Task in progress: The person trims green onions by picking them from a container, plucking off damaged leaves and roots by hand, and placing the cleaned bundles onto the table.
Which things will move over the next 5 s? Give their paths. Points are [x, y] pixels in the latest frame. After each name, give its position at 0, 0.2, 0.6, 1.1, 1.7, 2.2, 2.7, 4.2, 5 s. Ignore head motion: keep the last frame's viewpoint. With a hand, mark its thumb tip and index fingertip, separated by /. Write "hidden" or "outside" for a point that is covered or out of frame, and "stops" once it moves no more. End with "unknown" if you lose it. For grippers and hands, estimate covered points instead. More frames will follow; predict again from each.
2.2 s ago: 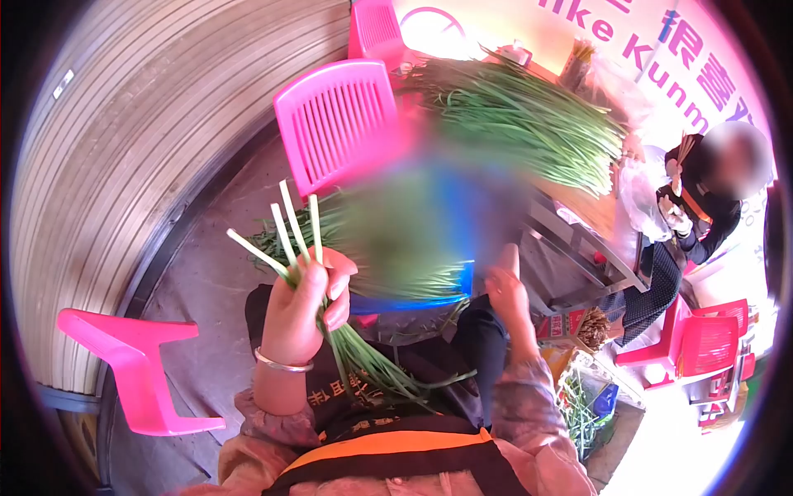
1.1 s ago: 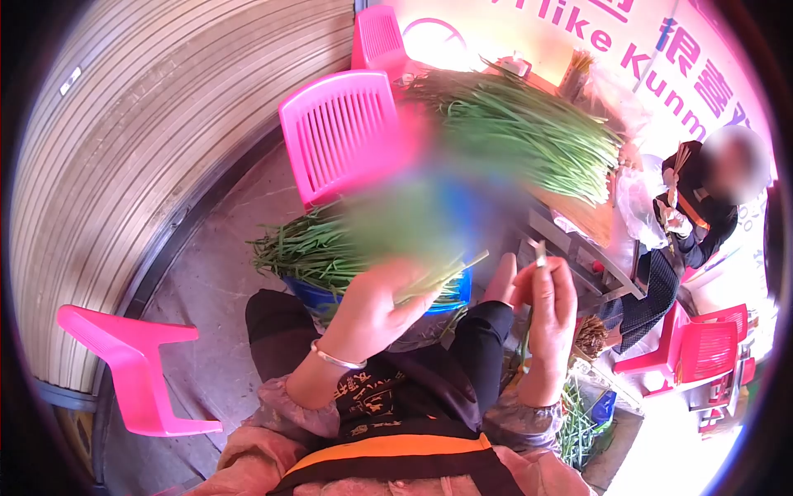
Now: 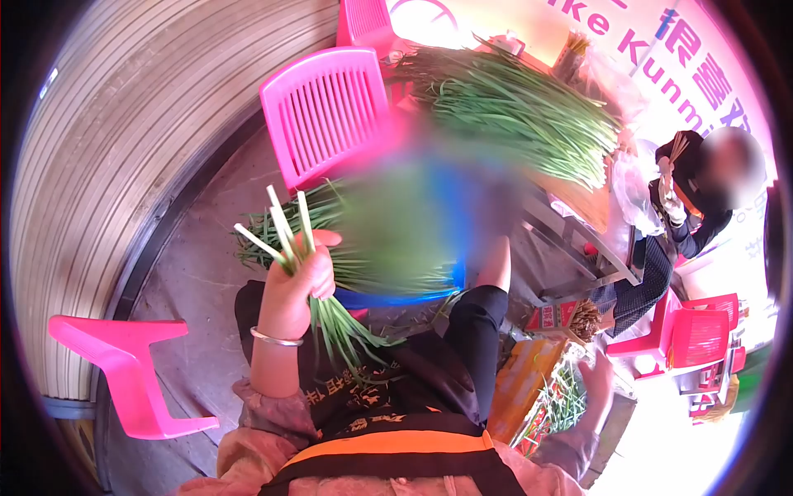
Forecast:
bunch of green onions: [310, 283] [321, 284] [331, 284] [419, 284] [428, 310] [304, 290] [310, 291] [330, 294] [335, 290]
left hand: [319, 250]/[333, 238] [349, 261]/[351, 245] [359, 265]/[365, 259] [443, 291]/[440, 275] [473, 323]/[480, 317] [302, 255]/[330, 258] [340, 270]/[339, 263] [359, 270]/[362, 268] [360, 269]/[363, 263]
right hand: [580, 366]/[599, 348] [485, 295]/[486, 288] [455, 271]/[459, 269] [463, 283]/[471, 278] [507, 295]/[510, 287] [593, 372]/[606, 353] [449, 289]/[453, 282] [435, 303]/[444, 284] [479, 249]/[481, 241]

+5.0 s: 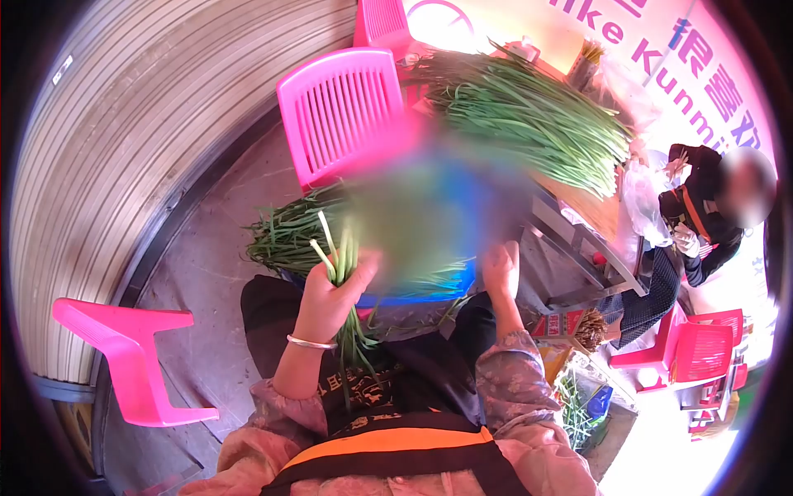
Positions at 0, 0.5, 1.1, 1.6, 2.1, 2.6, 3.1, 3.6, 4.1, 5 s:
bunch of green onions: [344, 285] [383, 264] [352, 264] [307, 268] [313, 277] [342, 271] [384, 257] [410, 296] [308, 287] [405, 268]
left hand: [370, 265]/[373, 260] [407, 272]/[409, 254] [374, 206]/[381, 197] [281, 206]/[294, 202] [274, 237]/[308, 248] [370, 264]/[375, 254] [413, 260]/[405, 252] [450, 322]/[459, 322] [307, 245]/[328, 249] [419, 279]/[419, 266]
right hand: [488, 253]/[490, 245] [482, 253]/[489, 247] [522, 223]/[505, 212] [544, 262]/[538, 252] [466, 255]/[469, 248] [455, 237]/[459, 238] [501, 277]/[499, 268] [474, 305]/[478, 295] [602, 357]/[609, 353] [441, 276]/[447, 273]

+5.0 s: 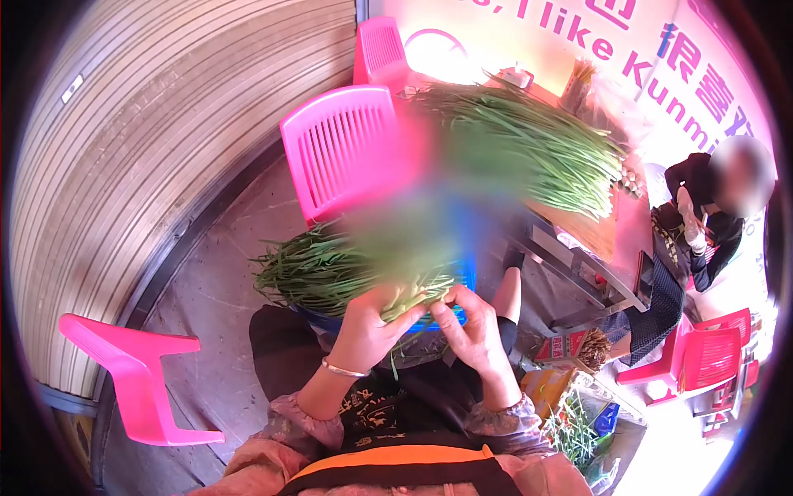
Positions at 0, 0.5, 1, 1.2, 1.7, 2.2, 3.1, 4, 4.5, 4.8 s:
bunch of green onions: [403, 300] [401, 314] [400, 317] [402, 310] [390, 295] [395, 322] [322, 305] [409, 309] [329, 317] [315, 304]
left hand: [416, 310]/[416, 297] [432, 322]/[432, 312] [427, 326]/[427, 318] [421, 321]/[419, 315] [408, 309]/[406, 308] [424, 336]/[424, 336] [349, 295]/[356, 288] [424, 323]/[419, 312] [354, 309]/[372, 315] [331, 279]/[342, 275]
right hand: [436, 307]/[442, 304] [450, 304]/[455, 301] [455, 301]/[453, 301] [436, 315]/[445, 313] [532, 280]/[520, 282] [443, 320]/[450, 310] [459, 256]/[451, 260] [451, 306]/[455, 294] [601, 328]/[602, 318] [584, 371]/[596, 355]

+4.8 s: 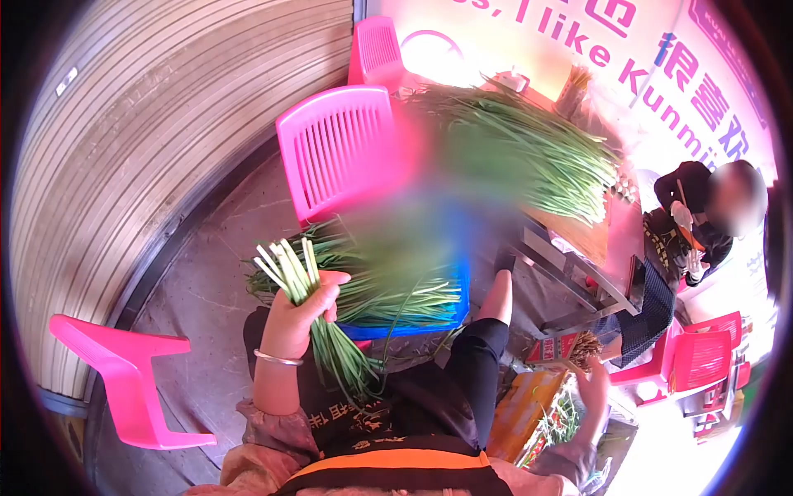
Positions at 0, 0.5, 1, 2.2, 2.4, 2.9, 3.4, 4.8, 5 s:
bunch of green onions: [316, 310] [319, 313] [346, 315] [388, 305] [408, 297] [404, 299] [394, 329] [407, 301] [401, 296]
left hand: [332, 285]/[343, 280] [348, 299]/[355, 295] [377, 307]/[381, 300] [422, 324]/[421, 313] [418, 301]/[413, 289] [427, 306]/[425, 297] [435, 337]/[439, 336] [432, 309]/[433, 296] [422, 307]/[418, 298]
right hand: [577, 373]/[589, 357] [424, 268]/[424, 262] [426, 268]/[424, 267] [535, 269]/[521, 273] [436, 319]/[435, 310] [490, 293]/[486, 280] [524, 287]/[534, 282] [472, 323]/[455, 333] [532, 318]/[525, 327]

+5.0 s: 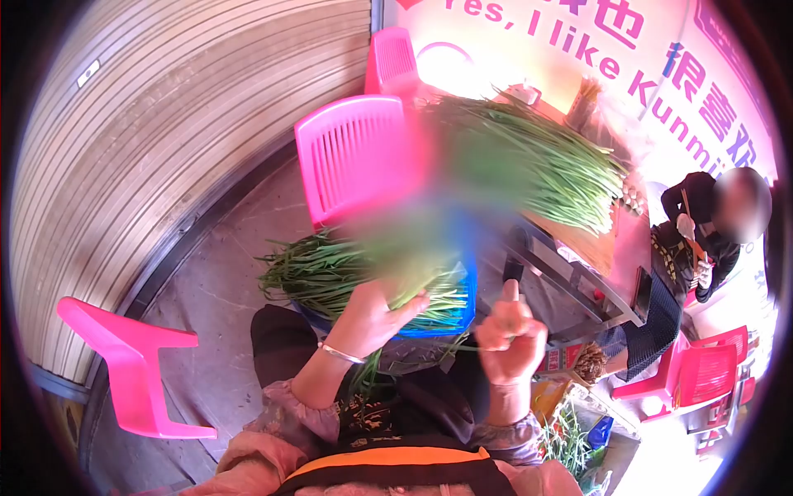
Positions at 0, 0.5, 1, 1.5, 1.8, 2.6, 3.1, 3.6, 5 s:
bunch of green onions: [405, 291] [423, 313] [410, 324] [395, 325] [355, 309] [373, 313] [322, 303] [370, 305] [418, 325]
single green onion stalk: hidden hidden hidden hidden hidden hidden hidden [451, 270] [462, 309]
left hand: [425, 303]/[422, 295] [434, 326]/[434, 308] [447, 333]/[450, 341] [430, 324]/[433, 329] [390, 294]/[397, 305] [405, 308]/[408, 312] [352, 281]/[356, 280] [401, 292]/[405, 285] [448, 332]/[448, 325]
right hand: [530, 317]/[523, 325] [469, 310]/[476, 303] [475, 314]/[488, 313] [533, 307]/[537, 303] [621, 386]/[628, 389] [643, 325]/[639, 301] [466, 261]/[466, 253] [468, 275]/[480, 270] [466, 314]/[472, 307]

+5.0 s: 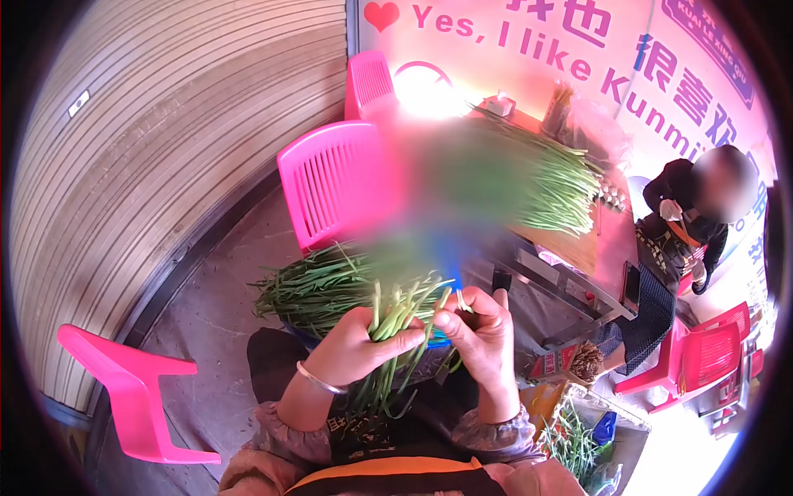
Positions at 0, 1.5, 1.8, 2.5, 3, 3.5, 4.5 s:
bunch of green onions: [394, 332] [381, 304] [366, 296] [399, 313] [398, 314] [347, 329] [308, 325]
left hand: [422, 337]/[423, 331] [398, 317]/[396, 303] [385, 309]/[382, 301] [410, 324]/[405, 320] [419, 327]/[418, 316] [376, 324]/[388, 320] [333, 308]/[338, 305]
right hand: [437, 319]/[442, 312] [412, 315]/[418, 309] [469, 305]/[475, 290] [441, 313]/[449, 309] [438, 315]/[448, 312] [544, 306]/[546, 301] [423, 275]/[436, 274]

